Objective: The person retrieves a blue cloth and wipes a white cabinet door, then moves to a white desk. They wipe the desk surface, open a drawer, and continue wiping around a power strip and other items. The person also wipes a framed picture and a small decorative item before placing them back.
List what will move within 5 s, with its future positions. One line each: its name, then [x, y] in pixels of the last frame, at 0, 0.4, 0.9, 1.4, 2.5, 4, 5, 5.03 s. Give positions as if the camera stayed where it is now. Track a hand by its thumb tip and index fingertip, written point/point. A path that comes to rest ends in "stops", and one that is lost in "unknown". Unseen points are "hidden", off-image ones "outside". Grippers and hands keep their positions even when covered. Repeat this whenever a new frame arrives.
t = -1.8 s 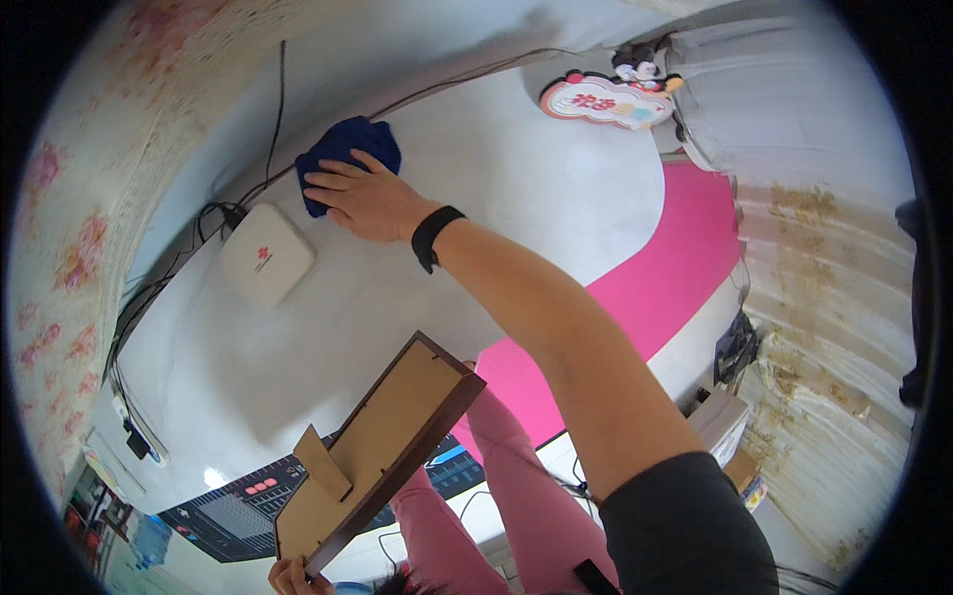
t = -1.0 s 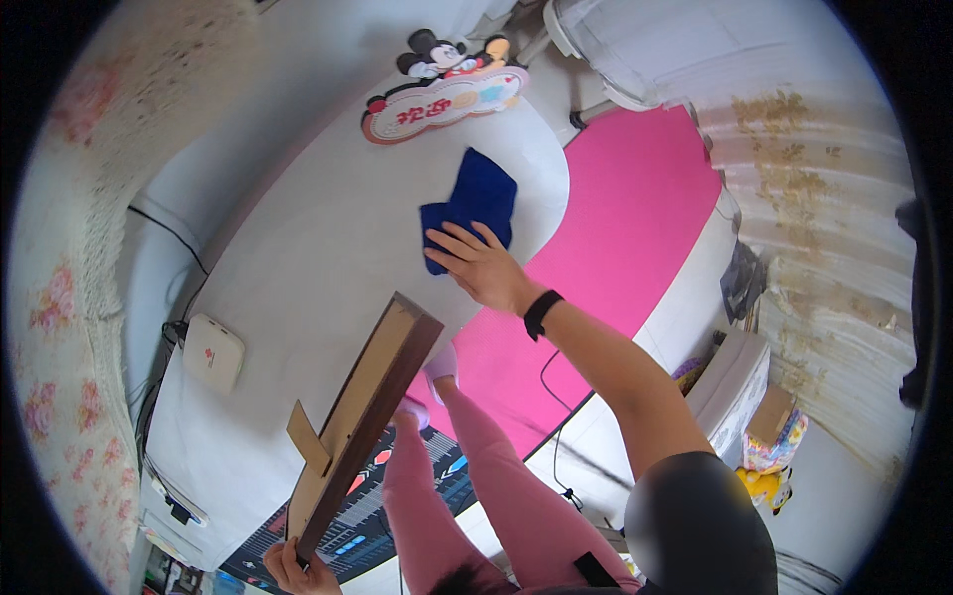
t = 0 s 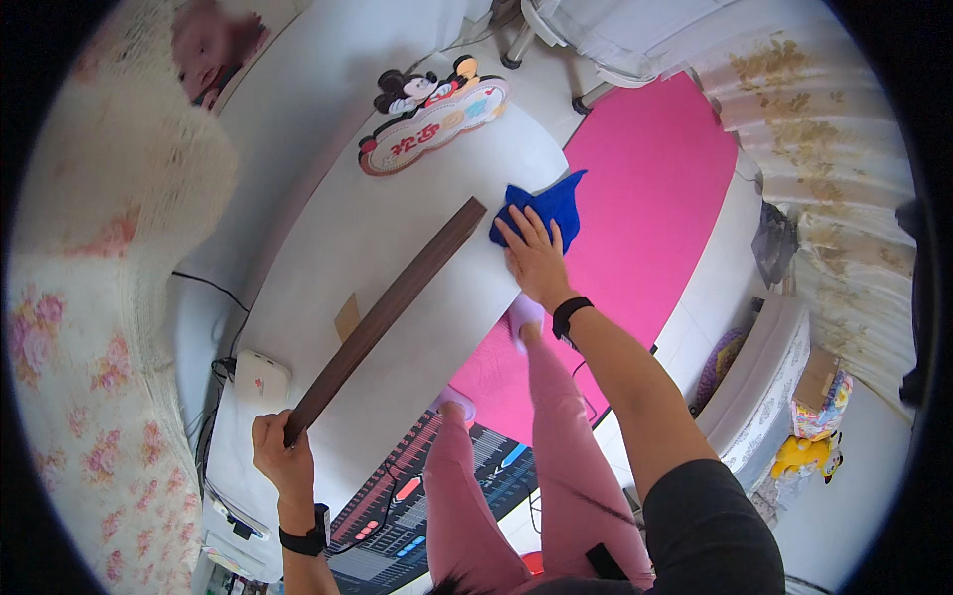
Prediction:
blue cloth: [541, 213] [534, 225] [530, 220] [530, 194] [491, 153] [494, 163] [646, 309] [647, 309]
brown wooden picture frame: [384, 317] [370, 340] [371, 350] [390, 322] [359, 305] stops
Mickey Mouse welcome sign: [432, 119] [432, 119] [432, 119] [432, 119] [390, 105] [377, 133] [373, 122] [374, 121]
left hand: [299, 429]/[290, 414] [290, 429]/[285, 421] [295, 438]/[290, 422] [327, 403]/[305, 363] [360, 125]/[352, 113] [353, 132]/[331, 121] [343, 118]/[334, 99] [342, 117]/[335, 98]
right hand: [510, 251]/[499, 221] [507, 274]/[489, 242] [521, 269]/[493, 250] [522, 239]/[497, 222] [490, 194]/[470, 170] [506, 214]/[497, 207] [645, 322]/[648, 307] [647, 323]/[649, 309]

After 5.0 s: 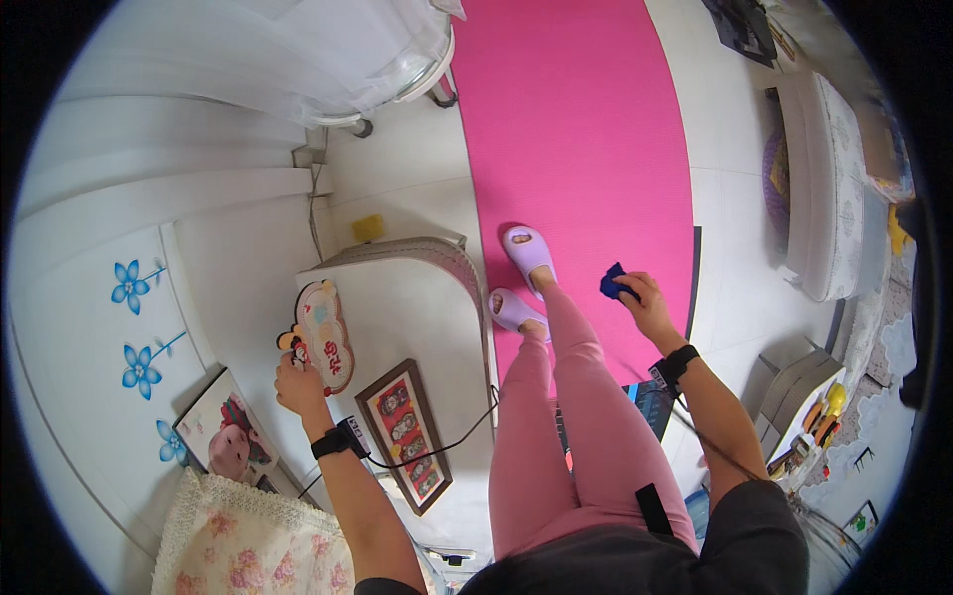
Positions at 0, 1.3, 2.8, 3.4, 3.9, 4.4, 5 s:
blue cloth: [615, 281] [693, 423] [561, 547] [595, 574] [599, 568] outside outside
Mickey Mouse welcome sign: [320, 336] [293, 346] [293, 346] [293, 346] [293, 346] hidden hidden
left hand: [304, 361]/[290, 354] [383, 377]/[345, 370] [710, 514]/[709, 513] [709, 515]/[712, 510] [668, 561]/[668, 558] [669, 564]/[670, 560] [643, 586]/[644, 583]
right hand: [621, 295]/[616, 279] [685, 435]/[690, 424] [555, 554]/[548, 547] [591, 579]/[585, 574] [595, 569]/[590, 564] outside outside/[581, 594]

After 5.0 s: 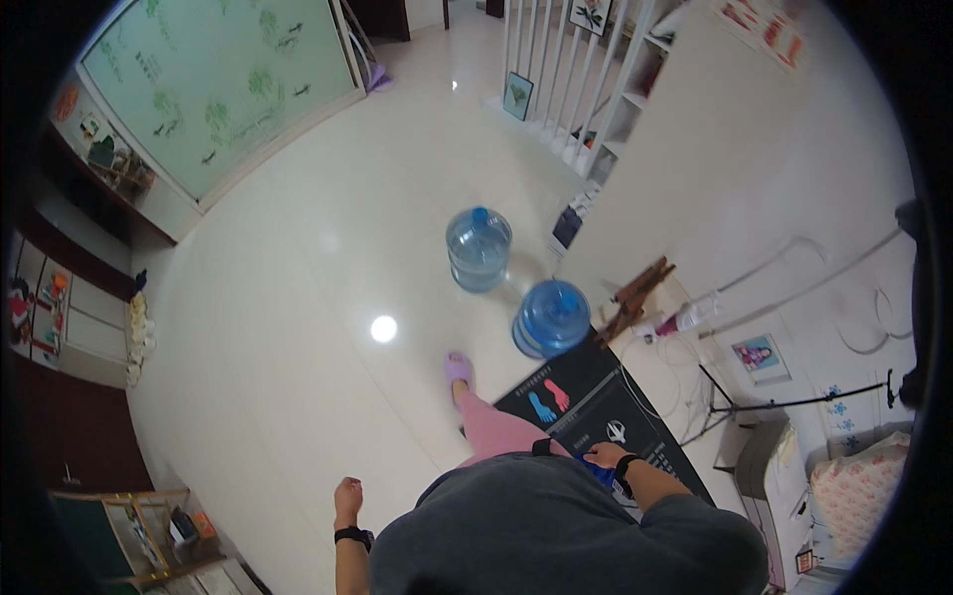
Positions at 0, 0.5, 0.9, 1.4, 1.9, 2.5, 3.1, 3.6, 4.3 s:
blue cloth: [599, 472] [504, 284] [472, 245] [395, 118] [255, 217] [175, 279] [111, 380] [80, 420] [69, 474]
left hand: [357, 483]/[359, 484] [327, 405]/[327, 409] [277, 290]/[278, 293] [330, 302]/[336, 308] [401, 256]/[406, 258] [273, 336]/[280, 339] [219, 404]/[225, 403] [92, 441]/[90, 450] [68, 469]/[69, 479]
right hand: [582, 457]/[589, 454] [496, 271]/[504, 276] [454, 232]/[465, 240] [380, 120]/[389, 123] [249, 216]/[252, 217] [166, 286]/[170, 286] [110, 381]/[108, 381] [80, 420]/[78, 421] [57, 466]/[58, 474]

